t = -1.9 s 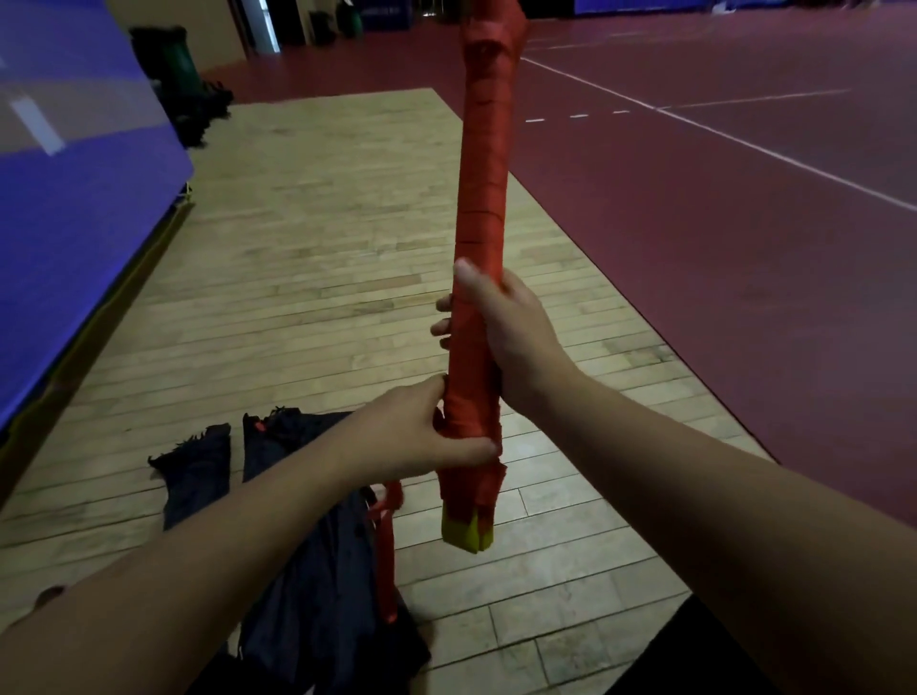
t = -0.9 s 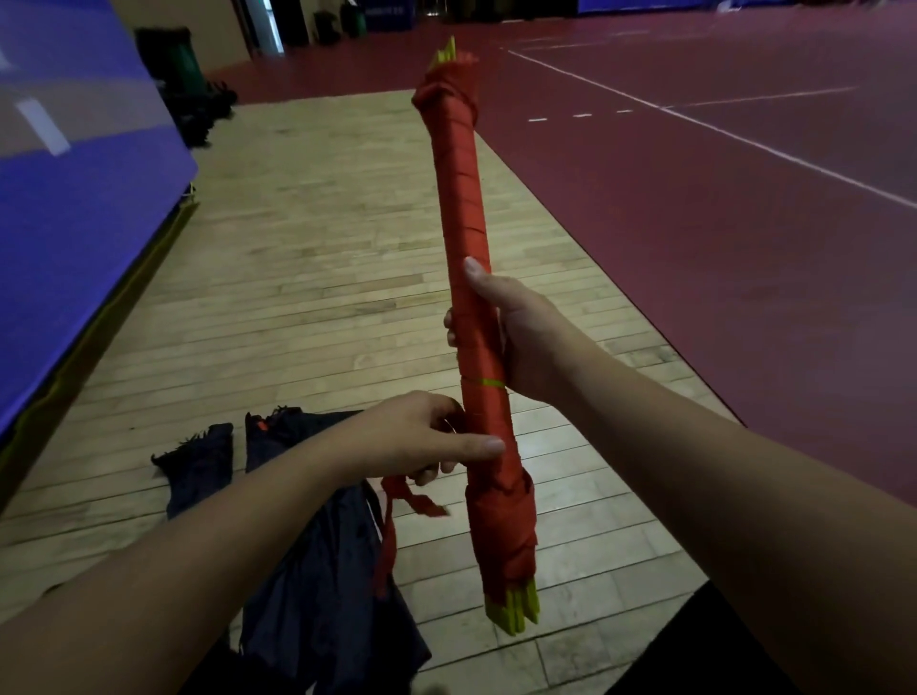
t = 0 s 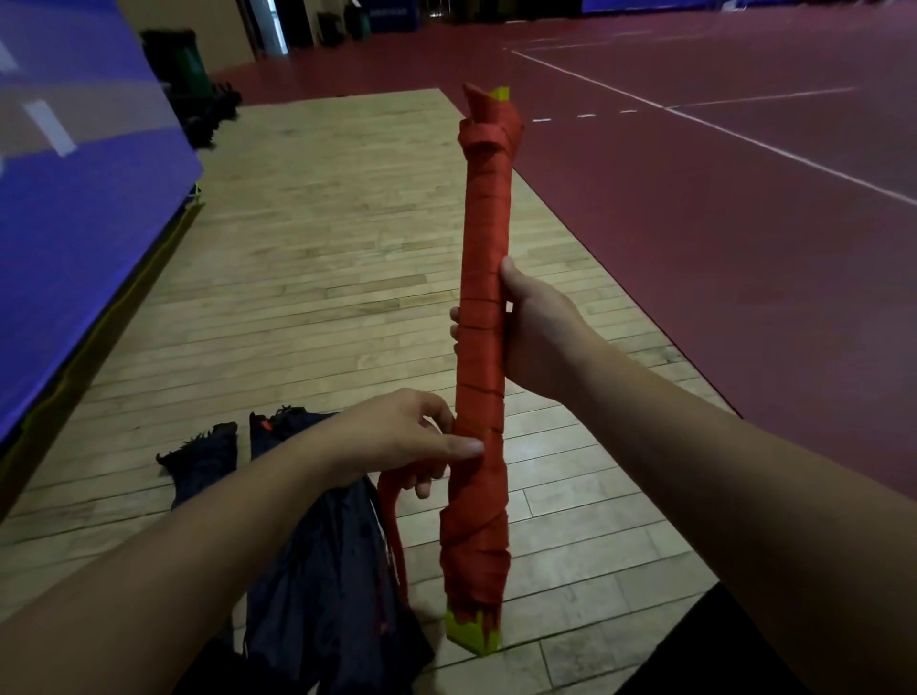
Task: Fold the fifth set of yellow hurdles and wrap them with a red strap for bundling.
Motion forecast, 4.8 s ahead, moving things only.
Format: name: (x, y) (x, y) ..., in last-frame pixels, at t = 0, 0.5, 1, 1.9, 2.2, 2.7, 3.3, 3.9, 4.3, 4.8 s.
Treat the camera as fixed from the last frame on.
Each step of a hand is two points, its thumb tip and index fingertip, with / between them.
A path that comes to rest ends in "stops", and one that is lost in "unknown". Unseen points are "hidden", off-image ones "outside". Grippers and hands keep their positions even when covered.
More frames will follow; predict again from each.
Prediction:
yellow hurdles wrapped in red strap: (481, 358) (495, 380) (484, 358) (486, 392) (494, 400) (479, 388) (493, 395) (486, 375) (493, 402) (367, 374)
left hand: (488, 448)/(463, 445) (464, 462)/(462, 471) (454, 458)/(454, 461) (521, 468)/(522, 450) (516, 448)/(498, 444) (492, 465)/(465, 450) (502, 470)/(500, 461) (456, 434)/(456, 445) (510, 438)/(470, 442) (383, 422)/(400, 399)
right hand: (499, 257)/(459, 293) (453, 306)/(458, 306) (475, 251)/(455, 297) (462, 257)/(456, 291) (475, 271)/(469, 298) (471, 281)/(476, 304) (463, 280)/(457, 303) (457, 326)/(472, 312) (470, 308)/(497, 320) (399, 322)/(359, 388)

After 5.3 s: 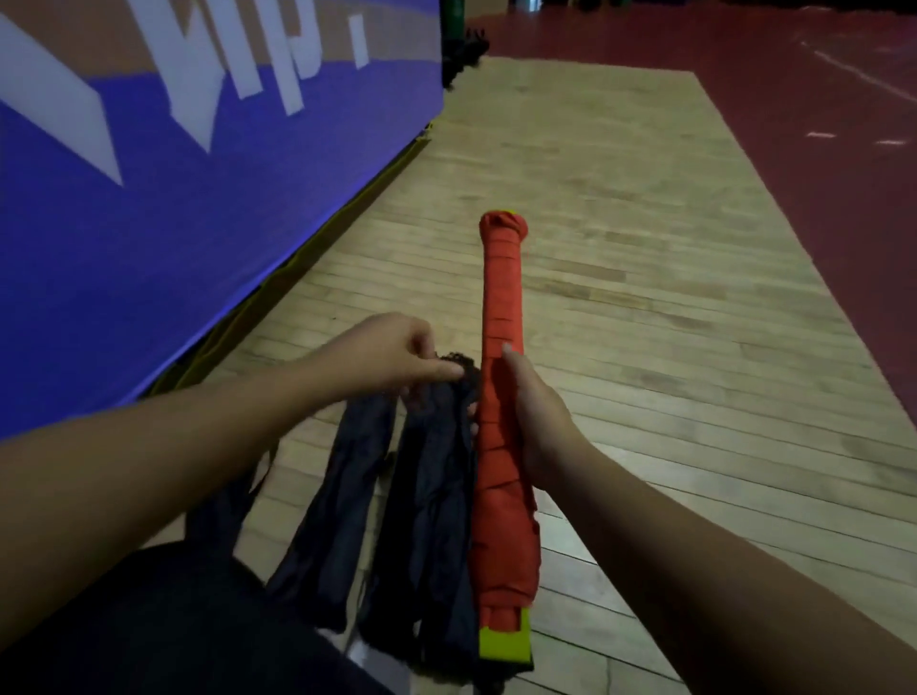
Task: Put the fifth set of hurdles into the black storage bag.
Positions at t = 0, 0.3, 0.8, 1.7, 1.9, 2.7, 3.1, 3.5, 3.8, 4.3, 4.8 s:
yellow hurdles wrapped in red strap: (500, 416) (410, 434) (401, 470) (692, 425) (765, 479) (810, 492) (786, 489) (791, 480) (774, 466) (676, 472) (674, 499)
black storage bag: (222, 513) (222, 513) (251, 502) (666, 404) (774, 501) (848, 499) (880, 519) (862, 498) (774, 473) (608, 436) (600, 437)
left hand: (464, 371)/(428, 371) (281, 454)/(269, 467) (258, 508)/(253, 506) (590, 417)/(622, 384) (760, 360)/(696, 411) (714, 387)/(724, 397) (720, 382)/(708, 383) (713, 384)/(715, 390) (645, 326)/(645, 346) (498, 272)/(517, 275) (530, 300)/(535, 303)
right hand: (496, 344)/(473, 383) (386, 407)/(391, 425) (377, 444)/(384, 459) (652, 345)/(634, 381) (706, 430)/(685, 420) (788, 372)/(749, 417) (732, 414)/(732, 425) (736, 427)/(732, 425) (723, 410)/(730, 412) (643, 465)/(646, 455) (642, 502)/(640, 485)

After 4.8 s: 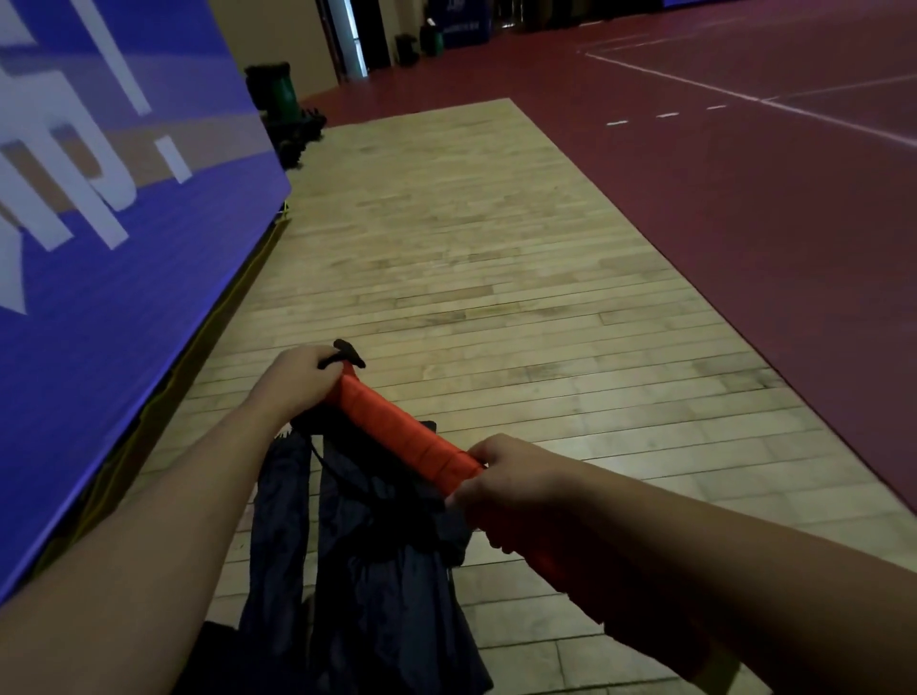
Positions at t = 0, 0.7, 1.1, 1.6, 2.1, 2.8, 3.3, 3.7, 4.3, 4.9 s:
yellow hurdles wrapped in red strap: (480, 487) (496, 495) (455, 478) (495, 472) (500, 490) (518, 462) (512, 453) (481, 490) (471, 491) (460, 500)
black storage bag: (384, 466) (385, 450) (396, 432) (390, 346) (416, 375) (344, 413) (335, 437) (297, 452) (310, 353) (364, 388)
left hand: (341, 362)/(352, 361) (406, 389)/(406, 395) (368, 400)/(358, 399) (349, 367)/(346, 355) (387, 344)/(380, 363) (309, 395)/(300, 391) (269, 397)/(274, 408) (293, 362)/(304, 371) (310, 359)/(314, 309) (372, 370)/(370, 369)
right hand: (449, 502)/(458, 486) (458, 497)/(475, 485) (468, 496)/(462, 474) (445, 443)/(446, 462) (453, 481)/(465, 467) (493, 477)/(482, 455) (488, 473)/(486, 446) (470, 514)/(465, 483) (438, 505)/(440, 487) (419, 509)/(431, 495)

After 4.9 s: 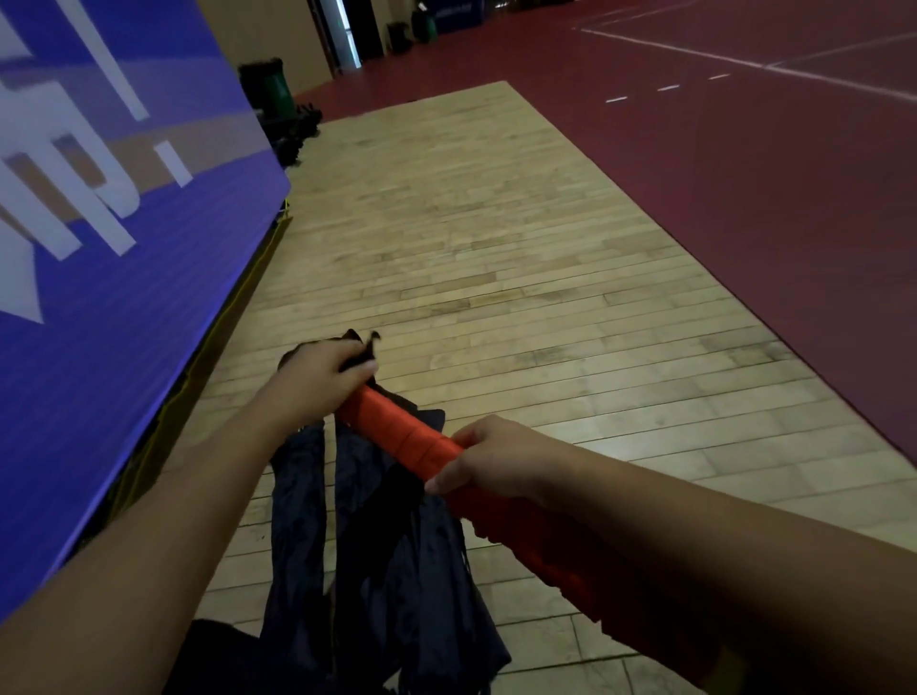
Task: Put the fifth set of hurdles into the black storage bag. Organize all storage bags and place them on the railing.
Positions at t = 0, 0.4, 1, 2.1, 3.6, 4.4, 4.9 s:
yellow hurdles wrapped in red strap: (466, 477) (507, 460) (574, 408) hidden hidden hidden hidden
black storage bag: (370, 375) (441, 386) (485, 409) (407, 457) (430, 461) hidden hidden
bunch of black storage bags: (384, 559) (384, 559) (384, 559) (384, 559) (381, 528) (407, 529) (405, 504)
left hand: (376, 358)/(375, 357) (457, 390)/(470, 385) (460, 366)/(470, 363) (314, 372)/(311, 376) (361, 503)/(354, 520) (397, 515)/(401, 523) (393, 494)/(379, 495)
right hand: (426, 487)/(438, 474) (460, 410)/(456, 436) (562, 394)/(557, 395) (379, 442)/(396, 385) (411, 512)/(418, 495) (413, 515)/(419, 525) (417, 493)/(425, 484)

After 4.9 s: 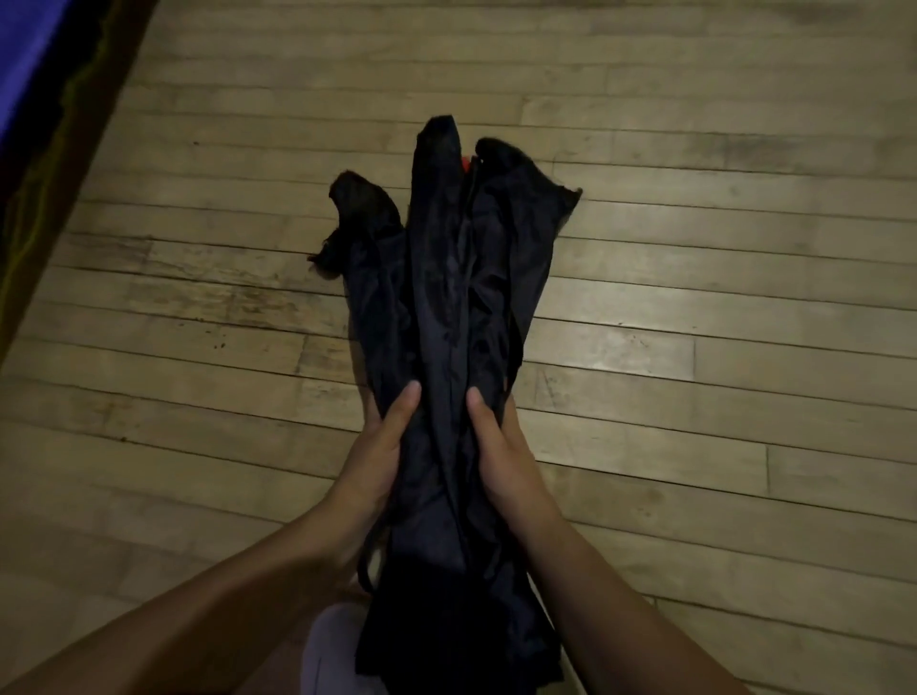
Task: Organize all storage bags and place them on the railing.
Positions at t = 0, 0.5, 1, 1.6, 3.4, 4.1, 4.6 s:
bunch of black storage bags: (447, 408) outside hidden hidden hidden hidden hidden
left hand: (427, 386)/(400, 354) outside unknown

